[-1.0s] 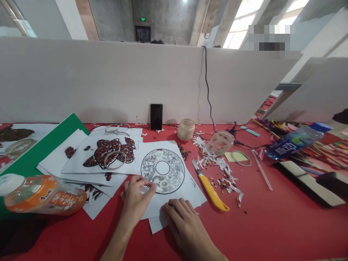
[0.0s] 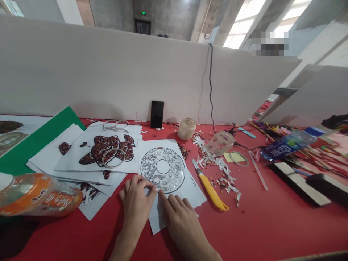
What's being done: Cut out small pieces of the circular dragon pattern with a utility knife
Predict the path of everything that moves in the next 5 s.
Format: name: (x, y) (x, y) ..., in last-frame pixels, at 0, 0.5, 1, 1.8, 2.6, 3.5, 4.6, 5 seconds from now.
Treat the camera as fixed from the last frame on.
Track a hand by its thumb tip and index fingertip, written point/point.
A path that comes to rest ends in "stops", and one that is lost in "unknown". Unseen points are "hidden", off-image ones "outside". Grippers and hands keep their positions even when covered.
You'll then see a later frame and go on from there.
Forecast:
thin roll of tape: (113, 158) (113, 158) (113, 158) (148, 166) (148, 166) (146, 170) (112, 156) (112, 156)
left hand: (152, 186)/(153, 189) (153, 184)/(152, 191) (141, 172)/(138, 178) (141, 169)/(143, 170) (147, 177)/(150, 178) (146, 176)/(148, 182) (145, 169)/(145, 175) (146, 174)/(146, 178)
right hand: (172, 208)/(160, 190) (171, 208)/(158, 188) (174, 209)/(159, 186) (148, 174)/(145, 159) (157, 171)/(158, 175) (152, 177)/(149, 178) (156, 173)/(153, 165) (164, 203)/(156, 197)

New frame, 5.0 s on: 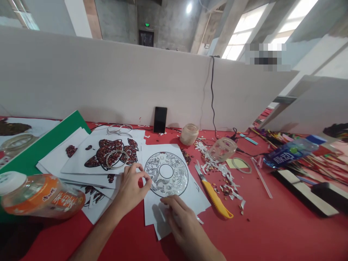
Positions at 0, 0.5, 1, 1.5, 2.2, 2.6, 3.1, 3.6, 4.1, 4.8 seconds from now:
yellow utility knife: (214, 194) (214, 194) (214, 194) (214, 194) (214, 194) (209, 189) (201, 193) (201, 196) (190, 185) (214, 200)
left hand: (149, 179)/(149, 183) (149, 180)/(149, 184) (148, 181)/(147, 185) (148, 180)/(147, 186) (147, 178)/(145, 173) (154, 198)/(156, 198) (160, 205)/(161, 193) (159, 205)/(168, 194) (158, 204)/(167, 194) (158, 204)/(165, 194)
right hand: (168, 208)/(160, 202) (166, 211)/(156, 199) (165, 206)/(153, 189) (164, 206)/(154, 190) (163, 208)/(155, 200) (209, 191)/(208, 186) (208, 194)/(200, 182) (197, 188)/(191, 190) (185, 183)/(184, 186) (205, 195)/(203, 199)

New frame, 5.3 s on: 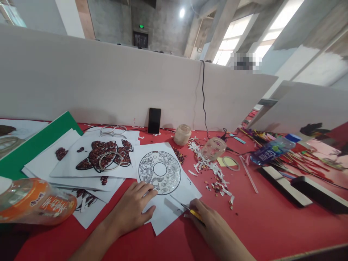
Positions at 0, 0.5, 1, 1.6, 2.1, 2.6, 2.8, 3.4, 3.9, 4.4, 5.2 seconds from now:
yellow utility knife: (195, 215) (209, 190) (183, 210) (179, 216) (175, 218) (179, 216) (179, 213) stops
left hand: (152, 204)/(159, 194) (152, 203)/(160, 193) (152, 203)/(161, 194) (152, 202)/(161, 194) (152, 202)/(159, 193) (152, 202)/(158, 196) (152, 202)/(158, 196) (161, 189)/(163, 194) stops
right hand: (190, 211)/(189, 215) (204, 190)/(205, 186) (184, 211)/(177, 203) (183, 220)/(176, 205) (187, 230)/(170, 208) (187, 221)/(174, 204) (185, 217)/(176, 202) stops

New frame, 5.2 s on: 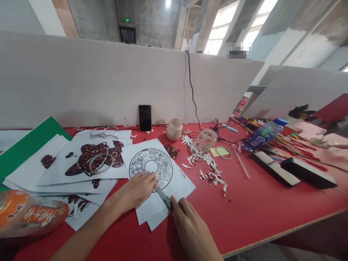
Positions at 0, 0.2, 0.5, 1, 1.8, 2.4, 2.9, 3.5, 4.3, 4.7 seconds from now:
left hand: (152, 186)/(152, 190) (149, 184)/(150, 188) (150, 187)/(155, 190) (154, 186)/(154, 188) (156, 187)/(154, 189) (153, 186)/(154, 189) (142, 180)/(143, 183) (129, 177)/(130, 180) (133, 179)/(138, 173) (143, 194)/(138, 196)
right hand: (180, 210)/(171, 197) (180, 210)/(171, 197) (179, 210)/(170, 197) (180, 210)/(169, 197) (180, 211)/(170, 197) (178, 211)/(171, 197) (177, 212)/(171, 197) (177, 213)/(170, 198) (172, 214)/(169, 198) (174, 210)/(171, 197)

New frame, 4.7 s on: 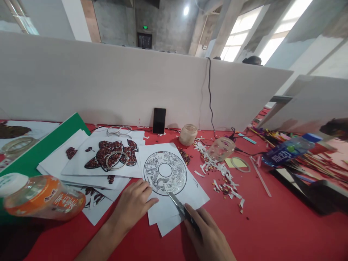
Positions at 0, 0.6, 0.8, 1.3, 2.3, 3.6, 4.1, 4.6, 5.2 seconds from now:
yellow utility knife: (186, 215) (208, 191) (201, 181) (209, 197) (209, 197) (213, 193) (200, 201) (171, 214) (170, 212)
left hand: (155, 197)/(150, 198) (158, 193)/(155, 190) (159, 193)/(155, 191) (157, 195)/(153, 195) (154, 194)/(151, 198) (152, 194)/(161, 191) (155, 197)/(154, 181) (153, 194)/(155, 181) (149, 191)/(155, 183)
right hand: (188, 219)/(184, 204) (207, 188)/(206, 183) (194, 189)/(188, 182) (179, 182)/(175, 176) (167, 166)/(164, 167) (213, 196)/(210, 185) (198, 207)/(191, 192) (180, 224)/(170, 205) (179, 225)/(170, 205)

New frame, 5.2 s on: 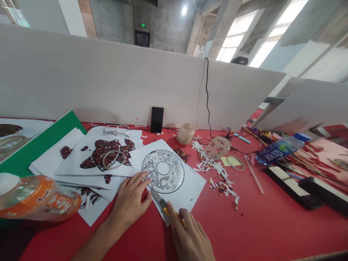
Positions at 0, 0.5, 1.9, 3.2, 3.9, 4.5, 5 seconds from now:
yellow utility knife: (167, 210) (173, 208) (169, 216) (180, 216) (188, 169) (189, 174) (189, 174)
thin roll of tape: (113, 160) (113, 160) (113, 160) (113, 160) (127, 156) (143, 167) (145, 172)
left hand: (147, 190)/(152, 182) (146, 190)/(152, 181) (147, 188)/(152, 182) (141, 184)/(151, 182) (127, 167)/(130, 166) (147, 179)/(148, 177) (148, 181)/(150, 181)
right hand: (177, 223)/(167, 204) (177, 217)/(174, 197) (160, 184)/(158, 186) (186, 218)/(178, 208) (188, 170)/(189, 166) (154, 179)/(148, 172) (159, 173)/(159, 177)

